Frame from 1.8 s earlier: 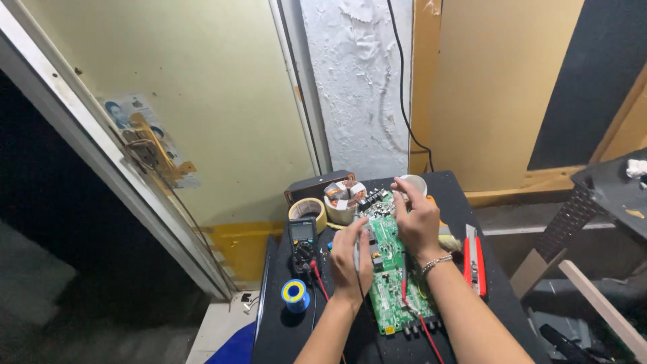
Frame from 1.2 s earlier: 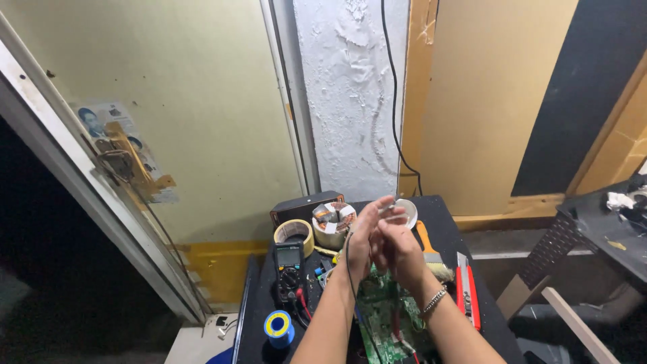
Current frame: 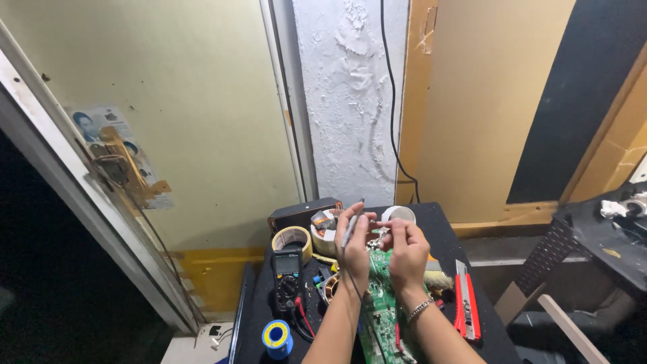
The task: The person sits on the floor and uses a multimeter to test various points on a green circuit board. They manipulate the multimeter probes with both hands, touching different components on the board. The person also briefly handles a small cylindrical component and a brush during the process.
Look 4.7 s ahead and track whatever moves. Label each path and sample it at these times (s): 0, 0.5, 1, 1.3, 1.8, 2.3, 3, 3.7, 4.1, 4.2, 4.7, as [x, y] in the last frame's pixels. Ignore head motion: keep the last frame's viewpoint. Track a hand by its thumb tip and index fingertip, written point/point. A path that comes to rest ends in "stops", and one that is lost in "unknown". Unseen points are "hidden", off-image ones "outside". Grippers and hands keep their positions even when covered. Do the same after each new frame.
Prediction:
gray multimeter probe with black lead: [351, 226] hidden hidden hidden [386, 249] stops
left hand: [362, 218]/[363, 206] [386, 222]/[398, 246] [384, 230]/[405, 288] [377, 232]/[394, 283] [359, 236]/[369, 218] [368, 219]/[376, 212] [411, 232]/[420, 248] [414, 233]/[411, 252] [416, 240]/[406, 252] [415, 237]/[412, 241] [408, 239]/[404, 253]
right hand: [398, 220]/[380, 225] [407, 210]/[382, 210] [373, 231]/[368, 254] [381, 222]/[360, 252] [404, 241]/[397, 204] [377, 244]/[374, 238] [439, 209]/[402, 203] [437, 212]/[404, 204] [427, 212]/[410, 224] [423, 213]/[407, 227] [413, 221]/[404, 245]

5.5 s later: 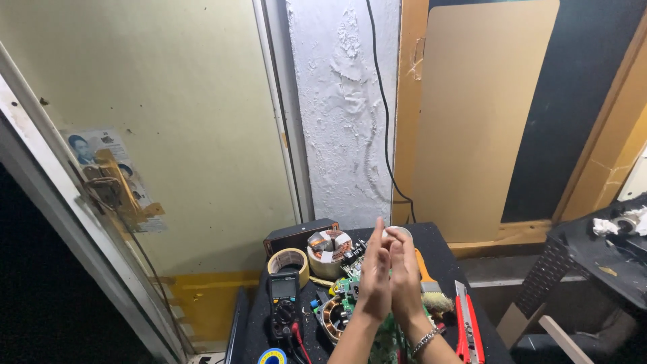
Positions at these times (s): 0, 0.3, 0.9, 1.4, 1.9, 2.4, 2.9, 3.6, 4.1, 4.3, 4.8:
gray multimeter probe with black lead: [386, 268] [386, 268] [386, 268] [386, 268] [377, 264] [431, 233] [492, 278] [458, 305] [423, 293] [414, 289] [415, 286]
red multimeter probe: [400, 349] [400, 349] [400, 349] [400, 349] [400, 349] [400, 349] [377, 312] [347, 263] [366, 278] stops
left hand: [384, 247]/[380, 218] [427, 283]/[408, 226] [428, 294]/[407, 231] [370, 266]/[383, 280] [358, 255]/[359, 240] [391, 290]/[384, 287] [403, 335]/[386, 298] [364, 255]/[368, 250] [382, 275]/[381, 274] stops
right hand: [390, 245]/[383, 251] [372, 259]/[359, 241] [381, 255]/[378, 229] [412, 270]/[390, 257] [383, 272]/[386, 269] [419, 243]/[410, 236] [449, 262]/[455, 248] [419, 273]/[419, 271] [413, 286]/[409, 281] [410, 289]/[404, 286] [409, 288]/[403, 287]

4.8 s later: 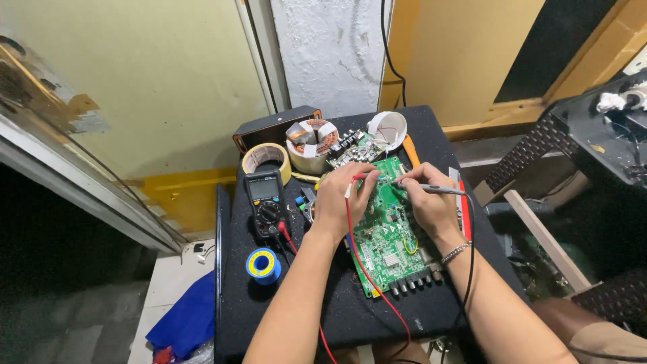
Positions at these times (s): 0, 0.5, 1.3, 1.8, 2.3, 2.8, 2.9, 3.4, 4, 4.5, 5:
gray multimeter probe with black lead: [430, 188] [427, 189] [420, 191] [420, 192] [431, 181] [429, 174] [430, 173] [430, 176] [432, 189] stops
right hand: [403, 181]/[396, 180] [400, 181]/[393, 180] [394, 185]/[388, 186] [392, 185]/[389, 186] [408, 169]/[409, 158] [405, 173]/[403, 170] [406, 173]/[402, 170] [407, 172]/[405, 169] [406, 179]/[401, 177] stops

